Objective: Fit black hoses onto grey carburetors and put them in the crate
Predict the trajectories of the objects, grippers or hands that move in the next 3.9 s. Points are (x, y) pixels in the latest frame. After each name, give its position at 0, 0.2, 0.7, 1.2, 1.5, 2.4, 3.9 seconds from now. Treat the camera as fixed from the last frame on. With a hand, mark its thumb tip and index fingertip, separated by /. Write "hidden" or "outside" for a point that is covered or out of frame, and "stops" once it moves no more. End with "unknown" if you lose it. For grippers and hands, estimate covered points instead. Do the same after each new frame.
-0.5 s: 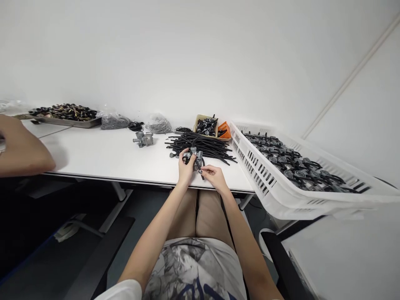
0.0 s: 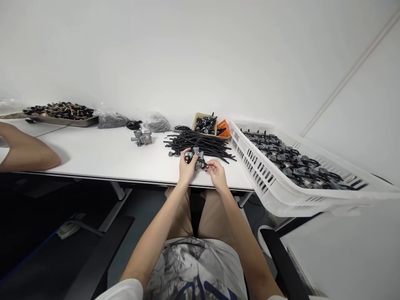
grey carburetor with black hose: (196, 159) (196, 159) (196, 160) (197, 159) (197, 160) (212, 168) (324, 178)
left hand: (196, 154)/(191, 149) (197, 154)/(192, 150) (198, 155)/(194, 151) (197, 154)/(193, 151) (197, 154)/(192, 150) (185, 148)/(198, 152) (198, 154)/(201, 158)
right hand: (206, 165)/(206, 165) (206, 165)/(207, 165) (206, 166)/(206, 168) (207, 167)/(207, 168) (207, 166)/(206, 167) (206, 175)/(220, 160) (343, 186)/(314, 178)

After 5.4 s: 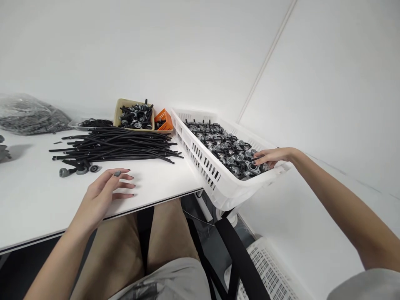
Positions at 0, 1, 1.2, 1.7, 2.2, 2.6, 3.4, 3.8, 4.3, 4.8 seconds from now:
grey carburetor with black hose: (252, 167) (248, 171) (246, 172) (264, 179) stops
grey carburetor: (3, 150) (3, 150) (3, 150) (3, 150) (3, 150) (3, 150) outside (18, 178) (145, 173) (144, 171)
small round black fitting: (94, 168) (94, 168) (94, 168) (94, 168) (94, 168) (94, 168) (121, 174) (127, 174) (151, 156) (144, 162)
left hand: (123, 173)/(128, 172) (124, 174)/(130, 173) (124, 173)/(130, 173) (124, 174)/(129, 173) (124, 174)/(130, 174) (67, 189)/(81, 187) outside outside (134, 165)/(132, 161) (142, 182)/(135, 166)
right hand: (254, 162)/(252, 159) (252, 170)/(259, 173) (253, 175)/(261, 175) (251, 171)/(253, 169) (240, 162)/(238, 161) (113, 194)/(103, 198) (119, 178)/(112, 175) (132, 179)/(121, 170) (147, 160)/(151, 151) (141, 167)/(143, 158)

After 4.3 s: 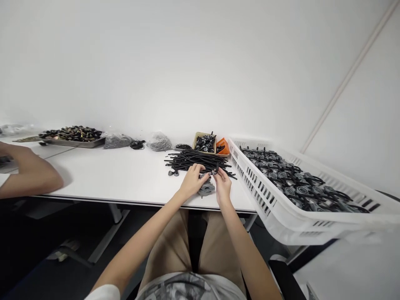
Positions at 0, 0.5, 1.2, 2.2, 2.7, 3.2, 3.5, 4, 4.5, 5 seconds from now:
left hand: (207, 175)/(205, 173) (211, 188)/(206, 176) stops
right hand: (214, 173)/(216, 168) (211, 177)/(212, 172) stops

